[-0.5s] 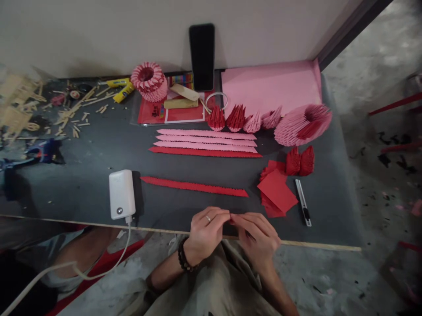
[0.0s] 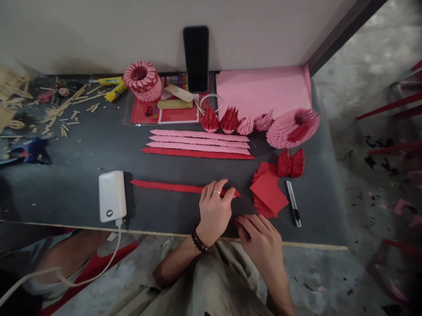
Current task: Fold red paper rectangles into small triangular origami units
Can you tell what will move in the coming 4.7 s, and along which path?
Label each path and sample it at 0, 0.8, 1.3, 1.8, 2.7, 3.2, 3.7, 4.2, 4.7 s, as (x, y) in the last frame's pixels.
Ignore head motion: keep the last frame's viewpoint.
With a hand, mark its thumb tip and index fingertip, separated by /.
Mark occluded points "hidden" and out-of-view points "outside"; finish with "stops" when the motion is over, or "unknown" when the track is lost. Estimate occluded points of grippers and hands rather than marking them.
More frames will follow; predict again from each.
long red chain of origami units: (186, 189) (185, 186) (185, 186) (186, 188) (191, 185) (193, 182) stops
small folded red paper unit: (237, 220) (241, 209) (239, 208) (239, 208) hidden hidden hidden hidden hidden
red paper rectangle: (269, 192) (269, 192) (269, 192) (269, 192) (267, 187) (269, 189) (211, 213) (210, 217) (215, 217)
left hand: (233, 196)/(237, 191) (230, 203)/(237, 205) (231, 203)/(237, 204) (230, 203)/(236, 205) (220, 214)/(226, 197) (226, 211)/(228, 192) (204, 220)/(209, 219) (207, 221)/(205, 221) (209, 220)/(209, 219)
right hand: (241, 223)/(237, 221) (246, 210)/(242, 207) (246, 212)/(240, 207) (245, 209)/(241, 199) (261, 205)/(265, 193) (275, 208)/(276, 203) (230, 227)/(225, 222) (226, 221)/(227, 218) (227, 220)/(232, 219)

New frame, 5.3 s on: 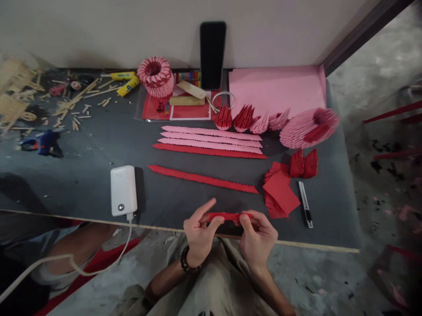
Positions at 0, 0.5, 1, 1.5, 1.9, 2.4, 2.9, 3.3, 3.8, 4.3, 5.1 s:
red paper rectangle: (226, 217) (228, 216) (232, 218) (230, 225) (224, 221) (225, 221) (225, 214) (224, 216) (227, 214) (233, 230) (227, 216)
left hand: (221, 215)/(217, 205) (223, 217)/(224, 216) (226, 217)/(224, 221) (221, 224)/(221, 226) (216, 224)/(217, 224) (221, 223)/(222, 226) (220, 214)/(215, 215) (219, 215)/(212, 203) (225, 214)/(222, 224) (232, 227)/(223, 234) (229, 222)/(223, 230)
right hand: (241, 215)/(244, 214) (244, 211)/(247, 210) (225, 224)/(240, 199) (266, 213)/(278, 206) (223, 226)/(223, 227) (224, 223)/(223, 226) (222, 222)/(222, 229) (222, 225)/(221, 228) (226, 225)/(225, 227) (240, 230)/(233, 235) (232, 218)/(230, 219)

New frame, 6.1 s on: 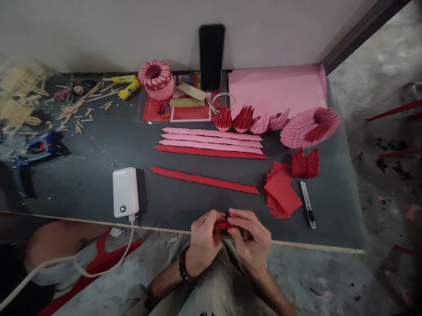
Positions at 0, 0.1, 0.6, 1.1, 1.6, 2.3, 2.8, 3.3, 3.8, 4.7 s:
red paper rectangle: (224, 224) (226, 225) (225, 219) (224, 215) (223, 216) (220, 218) (219, 216) (221, 217) (224, 213) (223, 220)
left hand: (217, 228)/(227, 225) (216, 227)/(229, 224) (222, 218)/(218, 222) (220, 217)/(220, 222) (223, 216)/(223, 217) (222, 214)/(223, 217) (226, 215)/(224, 218) (223, 215)/(223, 216) (227, 219)/(229, 220) (229, 226)/(225, 226)
right hand: (230, 227)/(229, 221) (235, 225)/(231, 228) (241, 236)/(238, 206) (230, 219)/(226, 222) (228, 221)/(228, 219) (233, 227)/(225, 224) (233, 227)/(227, 224) (228, 218)/(227, 222) (232, 217)/(231, 215) (232, 226)/(231, 225)

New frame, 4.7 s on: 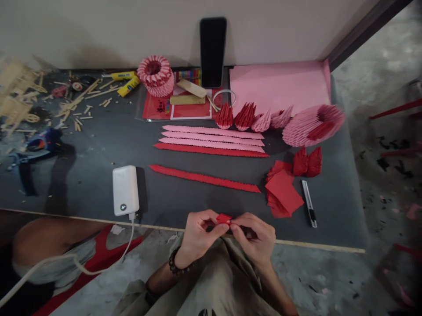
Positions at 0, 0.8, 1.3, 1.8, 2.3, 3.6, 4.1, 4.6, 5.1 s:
left hand: (230, 225)/(226, 225) (227, 213)/(229, 215) (229, 216)/(229, 218) (226, 217)/(228, 212) (230, 221)/(230, 219) (228, 222)/(224, 217) (224, 220)/(230, 216) (231, 227)/(230, 219) (222, 217)/(230, 216)
right hand: (233, 225)/(232, 224) (235, 226)/(234, 222) (232, 230)/(230, 225) (233, 216)/(231, 218) (233, 217)/(232, 219) (234, 223)/(235, 214) (233, 222)/(234, 220) (236, 227)/(232, 226) (233, 221)/(233, 220)

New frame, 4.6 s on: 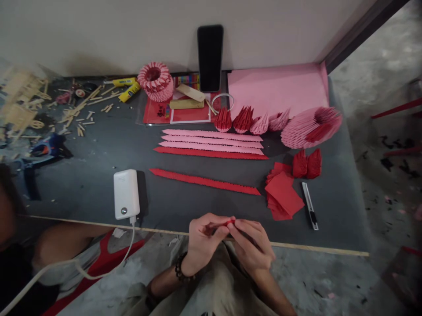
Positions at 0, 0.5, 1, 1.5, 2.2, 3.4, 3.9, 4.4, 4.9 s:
long red chain of origami units: (205, 182) (205, 182) (205, 182) (205, 182) (197, 192) (195, 191) stops
red paper rectangle: (229, 223) (228, 223) (234, 225) (255, 219) (249, 214) (252, 213) (252, 214) (252, 214) (249, 213)
left hand: (230, 230)/(229, 222) (221, 220)/(229, 219) (226, 220)/(235, 224) (239, 208)/(249, 198) (237, 212)/(246, 213) (243, 211)/(249, 209) stops
right hand: (235, 229)/(231, 229) (232, 223)/(232, 223) (237, 223)/(238, 225) (257, 220)/(250, 210) (256, 218)/(254, 213) (256, 215)/(254, 212) (257, 217)/(251, 212) (258, 215)/(258, 206) (257, 216)/(256, 215)

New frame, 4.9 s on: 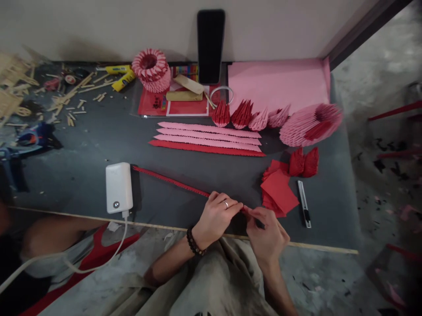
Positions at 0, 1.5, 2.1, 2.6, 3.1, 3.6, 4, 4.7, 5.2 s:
long red chain of origami units: (189, 188) (197, 180) stops
red paper rectangle: (280, 190) (226, 212) (212, 185) (222, 210) (226, 209) (228, 209) (227, 209) (225, 214) (219, 216)
left hand: (238, 210)/(245, 206) (222, 218)/(227, 215) (209, 194)/(214, 188) (215, 211)/(218, 208) (219, 213)/(220, 209) (218, 207)/(218, 207) (216, 206)/(216, 213) (217, 214)/(218, 218) (210, 217)/(208, 217)
right hand: (253, 213)/(252, 212) (243, 223)/(237, 215) (254, 201)/(252, 193) (245, 215)/(252, 198) (238, 214)/(242, 211) (242, 208)/(244, 206) (240, 208)/(243, 206) (221, 217)/(238, 195) (224, 218)/(226, 213)

